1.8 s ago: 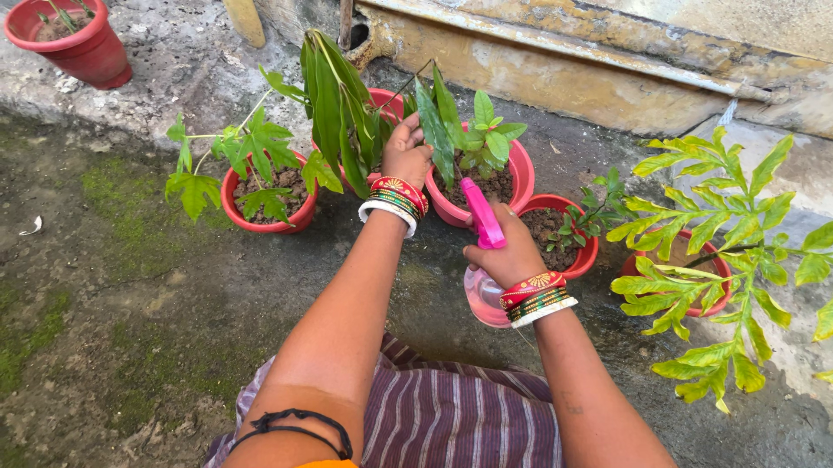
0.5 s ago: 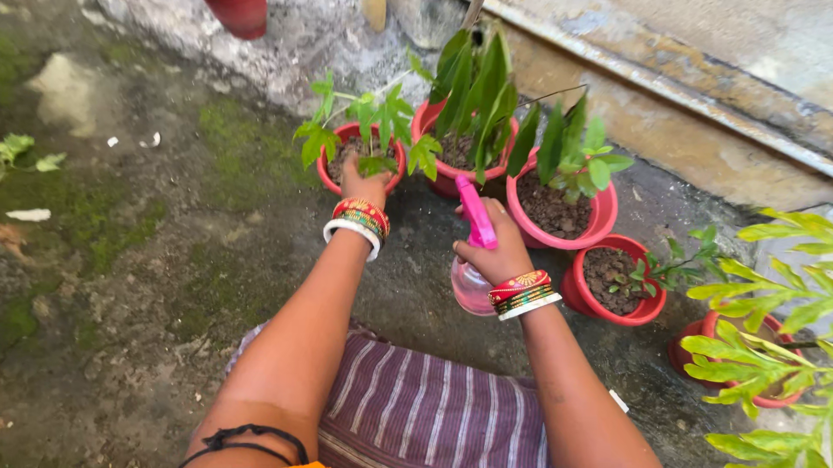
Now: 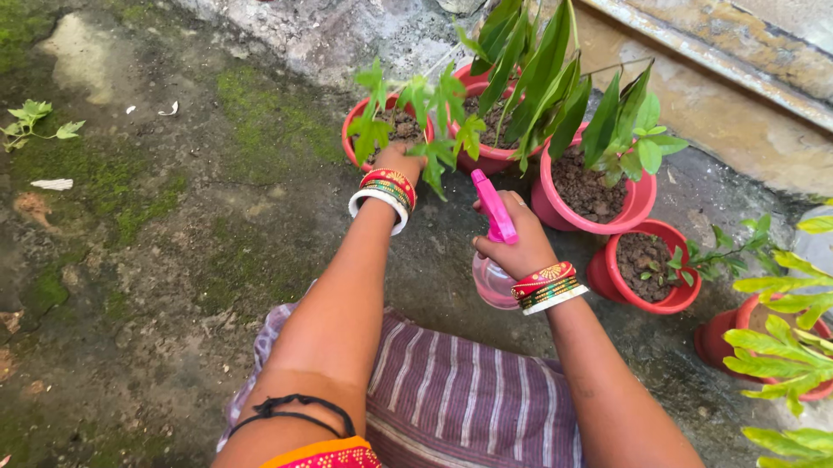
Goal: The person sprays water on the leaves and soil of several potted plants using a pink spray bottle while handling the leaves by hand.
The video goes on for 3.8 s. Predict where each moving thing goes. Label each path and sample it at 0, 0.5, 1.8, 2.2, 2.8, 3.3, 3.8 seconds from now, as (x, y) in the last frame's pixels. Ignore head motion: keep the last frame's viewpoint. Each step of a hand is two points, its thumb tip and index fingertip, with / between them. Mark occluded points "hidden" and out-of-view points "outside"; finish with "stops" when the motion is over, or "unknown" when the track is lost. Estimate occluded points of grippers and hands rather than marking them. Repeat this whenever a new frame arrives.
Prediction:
left hand: (425, 160)/(416, 149) (429, 148)/(413, 126) (428, 155)/(407, 117) (423, 147)/(406, 118) (383, 125)/(314, 106) (402, 145)/(390, 131) (414, 152)/(409, 125)

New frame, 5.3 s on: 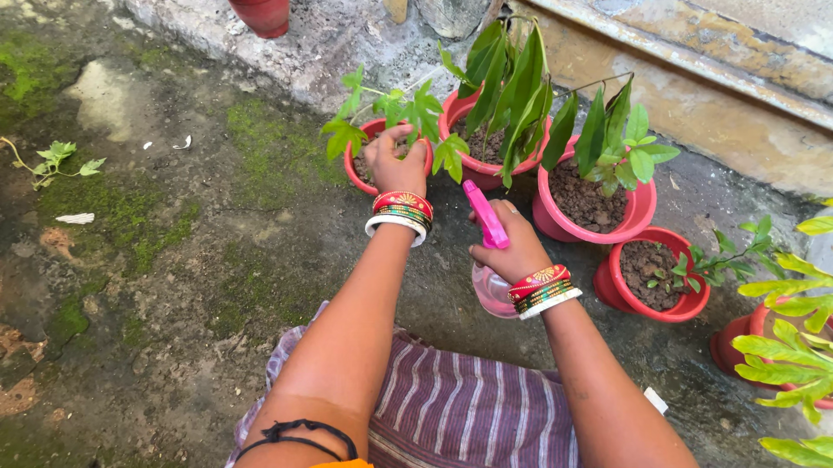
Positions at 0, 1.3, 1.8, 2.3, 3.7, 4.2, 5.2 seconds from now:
pink spray bottle: (493, 252) (495, 253) (496, 254) (495, 258) (500, 255) (500, 260) (508, 264)
left hand: (422, 144)/(406, 127) (431, 158)/(426, 143) (436, 161)/(428, 137) (433, 153)/(431, 134) (421, 161)/(410, 150) (460, 180)/(452, 159) (440, 167)/(434, 147)
right hand: (473, 252)/(476, 219) (474, 254)/(476, 219) (475, 253)/(477, 221) (474, 258)/(475, 227) (481, 254)/(482, 223) (478, 260)/(481, 226) (488, 265)/(487, 231)

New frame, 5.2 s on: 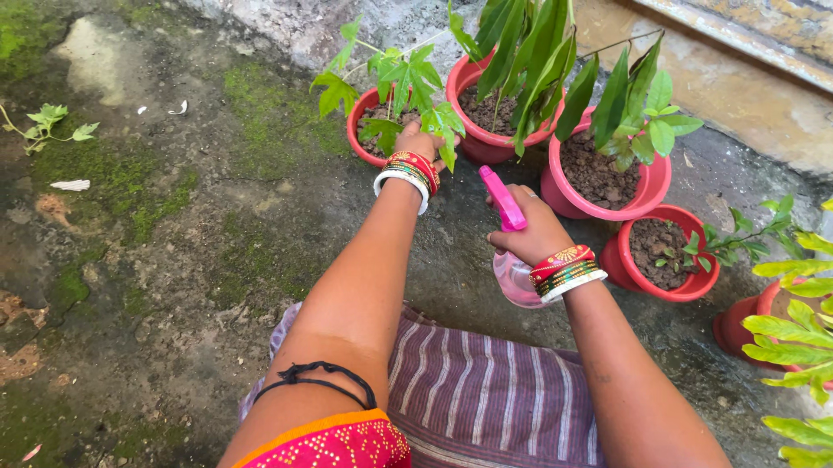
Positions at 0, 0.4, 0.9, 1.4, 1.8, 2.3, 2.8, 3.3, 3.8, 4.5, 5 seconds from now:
pink spray bottle: (513, 239) (514, 240) (517, 242) (516, 242) (513, 237) (509, 237) (500, 232) stops
left hand: (444, 139)/(438, 117) (439, 141)/(426, 110) (441, 137)/(432, 108) (443, 131)/(428, 101) (385, 122)/(371, 135) (409, 89)/(397, 72) (417, 88)/(418, 100) (413, 89)/(410, 102) (433, 113)/(418, 93) (425, 104)/(425, 105) (422, 113)/(424, 98)
right hand: (492, 240)/(492, 205) (494, 241)/(495, 213) (495, 244)/(498, 218) (496, 242)/(498, 214) (493, 238)/(494, 206) (489, 236)/(491, 204) (480, 233)/(483, 198) stops

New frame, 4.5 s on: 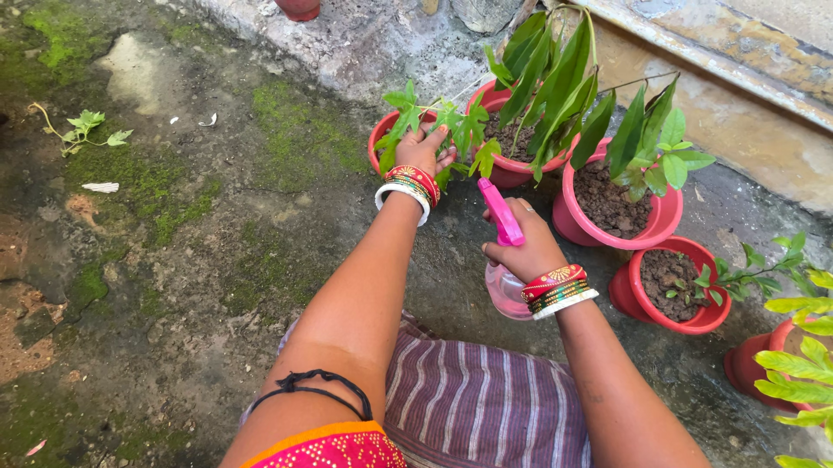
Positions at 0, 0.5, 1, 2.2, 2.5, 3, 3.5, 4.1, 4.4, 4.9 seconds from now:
left hand: (443, 127)/(443, 128) (439, 135)/(442, 121) (430, 139)/(424, 120) (489, 93)/(470, 74) (436, 98)/(428, 94) (440, 117)/(446, 115) (458, 127)/(448, 112) (458, 129)/(457, 121) (439, 111)/(445, 112) (457, 122)/(461, 119)

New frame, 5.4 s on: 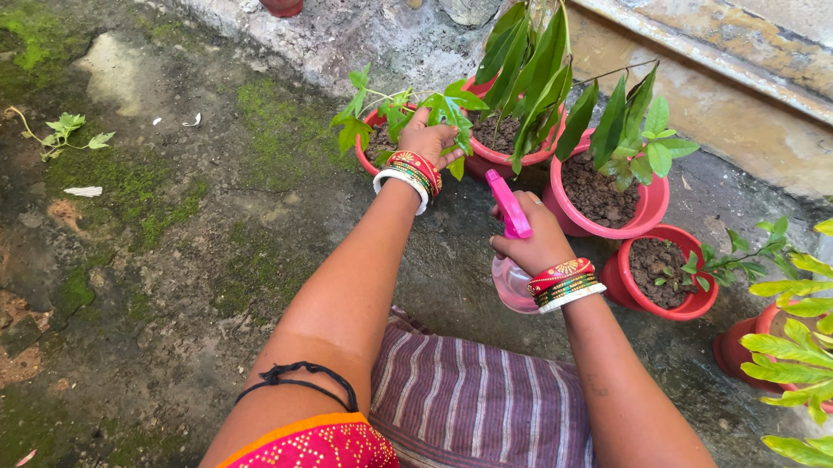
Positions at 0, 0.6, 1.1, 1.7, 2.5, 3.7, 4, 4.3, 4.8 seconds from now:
left hand: (455, 129)/(449, 108) (455, 130)/(436, 100) (429, 98)/(452, 107) (425, 97)/(440, 102) (424, 124)/(393, 112) (450, 123)/(449, 120) (451, 131)/(448, 118) (448, 112)/(444, 109) (441, 120)/(444, 118)

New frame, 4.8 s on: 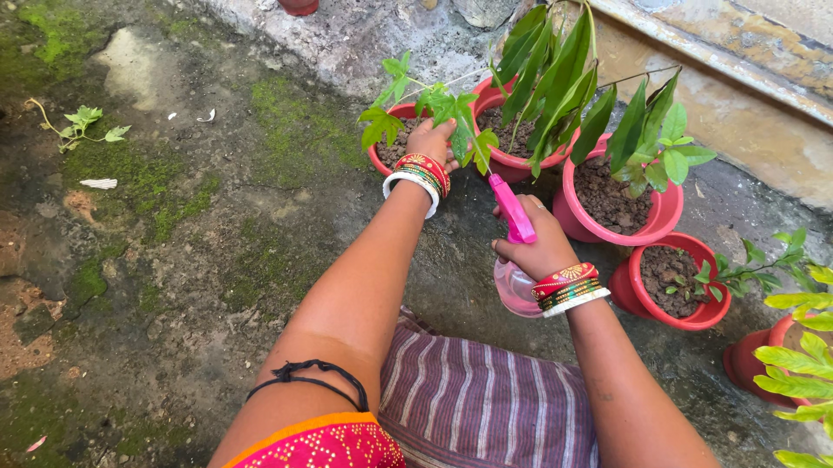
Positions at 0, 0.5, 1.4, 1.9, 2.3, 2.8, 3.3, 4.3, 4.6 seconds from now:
pink spray bottle: (518, 248) (519, 248) (519, 249) (518, 250) (518, 253) (518, 253) (516, 255) (496, 252) (497, 255)
left hand: (452, 121)/(456, 120) (458, 127)/(456, 127) (420, 151)/(410, 129) (461, 153)/(461, 144) (452, 144)/(452, 137) (447, 139)/(447, 133) (438, 139)/(443, 128) (406, 146)/(379, 132) (382, 129)/(335, 106)
right hand: (496, 247)/(499, 213) (497, 245)/(502, 213) (496, 248)/(500, 213) (496, 250)/(499, 218) (497, 253)/(498, 222) (497, 251)/(500, 221) (493, 255)/(495, 223) (474, 252)/(476, 220) (474, 255)/(475, 223)

